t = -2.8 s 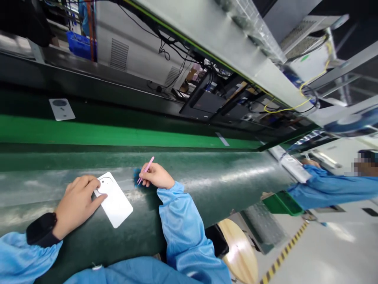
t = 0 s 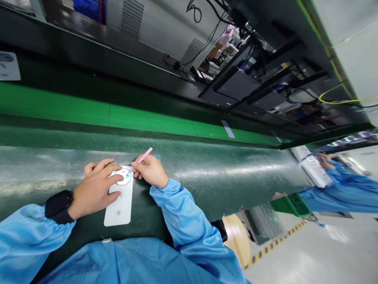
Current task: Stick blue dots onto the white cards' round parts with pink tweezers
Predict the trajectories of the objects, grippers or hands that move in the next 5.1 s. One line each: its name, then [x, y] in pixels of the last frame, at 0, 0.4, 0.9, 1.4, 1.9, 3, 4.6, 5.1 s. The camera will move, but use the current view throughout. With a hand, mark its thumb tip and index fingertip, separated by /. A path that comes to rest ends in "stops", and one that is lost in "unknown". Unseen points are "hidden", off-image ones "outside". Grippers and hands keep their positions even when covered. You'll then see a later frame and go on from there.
white card with round part: [119, 198] [119, 198] [120, 198] [120, 199] [119, 198] [109, 174] [49, 88] [49, 88]
blue dot sticker: [128, 176] [127, 175] [127, 175] [124, 175] [122, 176] [109, 154] hidden hidden
left hand: [115, 189]/[121, 183] [116, 190]/[126, 182] [114, 188]/[124, 179] [111, 190]/[121, 180] [109, 188]/[118, 182] [105, 163]/[111, 148] unknown
right hand: [125, 163]/[131, 167] [124, 164]/[131, 167] [122, 160]/[132, 165] [119, 160]/[131, 165] [120, 159]/[131, 163] [125, 156]/[134, 160] [132, 158]/[140, 158] [126, 155]/[135, 157]

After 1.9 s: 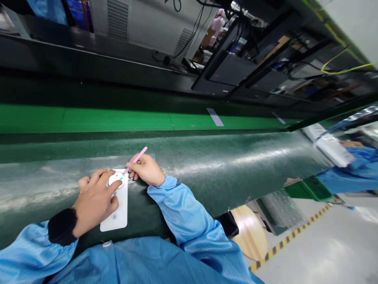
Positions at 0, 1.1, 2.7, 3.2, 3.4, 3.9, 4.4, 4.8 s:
pink tweezers: [135, 160] [137, 158] [140, 154] [137, 154] [146, 150] [152, 152] [151, 153] [147, 158]
white card with round part: [118, 202] [106, 179] [20, 105] stops
white card with round part: hidden hidden hidden hidden hidden [112, 191] [119, 192] [123, 194]
blue dot sticker: [121, 179] [106, 159] hidden hidden hidden hidden hidden hidden
left hand: [110, 193]/[118, 185] [102, 169]/[108, 153] unknown
right hand: [115, 163]/[127, 166] [120, 159]/[131, 162] [126, 161]/[136, 160] [120, 158]/[131, 159] [130, 152]/[139, 154] [139, 156]/[146, 158] [137, 157]/[147, 159] [133, 160]/[143, 163]

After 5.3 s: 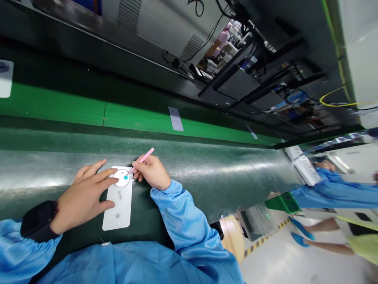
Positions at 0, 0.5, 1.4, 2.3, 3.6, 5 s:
pink tweezers: [142, 159] [142, 161] [142, 160] [140, 161] [137, 156] [135, 155]
blue dot sticker: [126, 177] [126, 178] [126, 178] [126, 177] hidden [113, 174]
left hand: [109, 199]/[118, 182] [110, 201]/[117, 183] [108, 200]/[116, 184] [106, 198]/[115, 183] [103, 198]/[113, 178] [101, 195]/[109, 178]
right hand: [125, 163]/[134, 167] [126, 163]/[133, 170] [125, 163]/[133, 168] [126, 164]/[131, 168] [116, 155]/[128, 162] [115, 155]/[125, 161]

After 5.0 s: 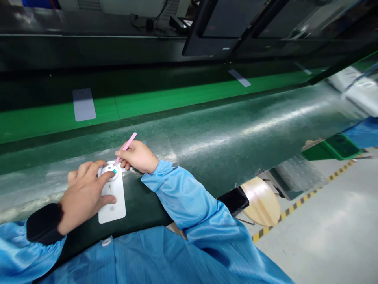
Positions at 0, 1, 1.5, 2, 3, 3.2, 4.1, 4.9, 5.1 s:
pink tweezers: [126, 148] [129, 148] [128, 150] [147, 131] [140, 136] [142, 136] [134, 151] stops
white card with round part: [113, 193] [47, 137] outside outside outside outside hidden hidden hidden
white card with round part: [84, 104] [84, 104] [52, 111] [64, 135] [96, 198] [103, 194] [115, 193] [112, 193] [111, 193]
blue dot sticker: [115, 171] [53, 121] hidden hidden hidden hidden hidden hidden hidden
blue dot sticker: hidden hidden hidden hidden hidden [132, 152] [122, 171] stops
left hand: [108, 193]/[112, 176] [46, 129]/[52, 122] [69, 109]/[58, 113] [43, 97]/[39, 94] [93, 187]/[99, 186] [101, 180]/[101, 170] [117, 185]/[119, 173] [114, 185]/[116, 173] [113, 184]/[115, 173]
right hand: [105, 154]/[117, 156] [111, 153]/[122, 155] [110, 153]/[122, 155] [131, 131]/[140, 136] [128, 141]/[134, 143] [126, 139]/[138, 142] [120, 157]/[127, 162] [120, 158]/[123, 161] [120, 159]/[123, 161]

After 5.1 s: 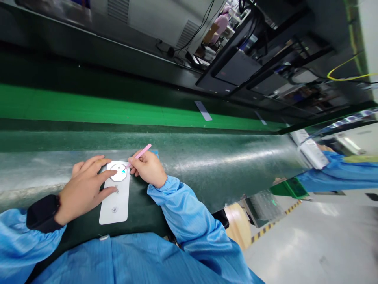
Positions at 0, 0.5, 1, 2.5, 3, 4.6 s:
pink tweezers: [139, 155] [137, 156] [135, 155] [135, 154] [134, 152] [164, 110]
white card with round part: [115, 193] [116, 194] [114, 194] [111, 196] [111, 194] outside
white card with round part: [203, 110] [203, 110] [203, 110] [203, 110] [203, 110] [162, 102]
blue dot sticker: [123, 171] [122, 172] [120, 170] [115, 172] [116, 170] hidden
left hand: [112, 184]/[115, 174] [112, 183]/[121, 177] [109, 183]/[118, 173] [106, 182]/[114, 174] [106, 178]/[113, 174] [105, 164]/[97, 168]
right hand: [125, 160]/[129, 163] [123, 160]/[126, 163] [120, 158]/[123, 161] [114, 153]/[123, 159] [114, 153]/[124, 159] [158, 117]/[156, 119]

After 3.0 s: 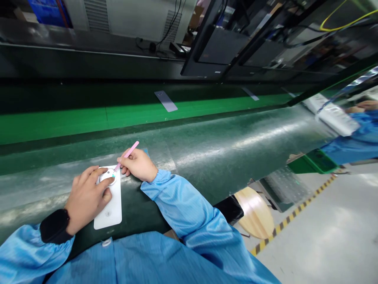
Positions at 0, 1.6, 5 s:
pink tweezers: [127, 155] [152, 108] [148, 137]
white card with round part: [112, 199] outside outside
white card with round part: [166, 101] [145, 101] [94, 193]
left hand: [104, 184]/[112, 180] [101, 171]/[96, 176] unknown
right hand: [107, 159]/[118, 163] [147, 116]/[146, 119] [133, 141]/[143, 143]

